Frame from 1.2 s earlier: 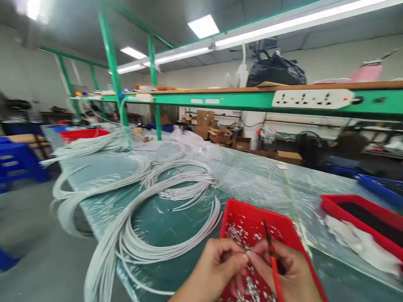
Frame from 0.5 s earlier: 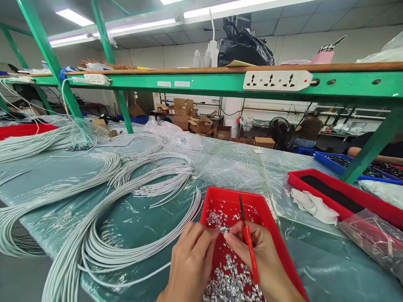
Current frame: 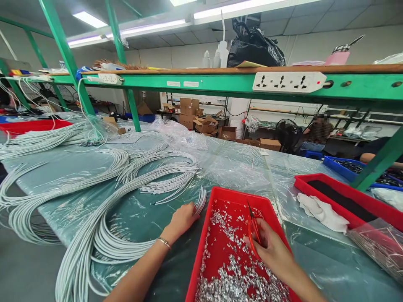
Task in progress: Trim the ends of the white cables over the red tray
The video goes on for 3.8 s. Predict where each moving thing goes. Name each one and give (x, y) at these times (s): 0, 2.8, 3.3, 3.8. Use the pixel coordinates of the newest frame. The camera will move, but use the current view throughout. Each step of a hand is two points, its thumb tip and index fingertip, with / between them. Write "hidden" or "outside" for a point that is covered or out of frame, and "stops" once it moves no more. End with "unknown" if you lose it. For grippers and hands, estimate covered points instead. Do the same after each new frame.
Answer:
red-handled cutters: (253, 230) hidden hidden (245, 269)
left hand: (198, 213)/(195, 212) (226, 245)/(226, 252) (227, 240)/(225, 250) (230, 248)/(229, 257)

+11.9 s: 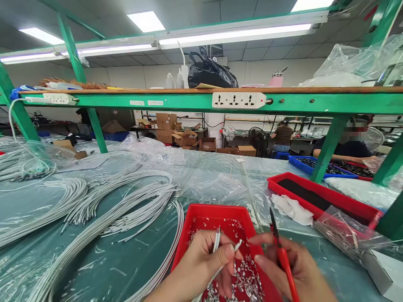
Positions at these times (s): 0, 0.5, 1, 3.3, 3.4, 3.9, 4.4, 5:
red-handled cutters: (282, 253) (282, 258) (281, 264) (263, 279) (265, 271) (269, 271) (272, 273) (250, 286)
small bunch of white cables: (222, 250) (224, 253) (227, 257) (213, 276) (213, 277) (230, 289) (229, 289) (210, 277)

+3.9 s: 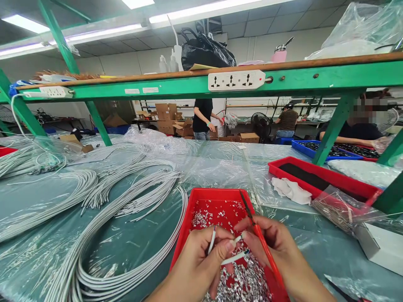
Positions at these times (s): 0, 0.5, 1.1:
red-handled cutters: (259, 235) (261, 237) (243, 250)
small bunch of white cables: (224, 249) (223, 249) (206, 240)
left hand: (235, 240)/(236, 251) (236, 241)/(235, 251) (219, 229)/(221, 235)
right hand: (236, 243)/(241, 241) (242, 249)/(243, 232) (247, 273)/(239, 229)

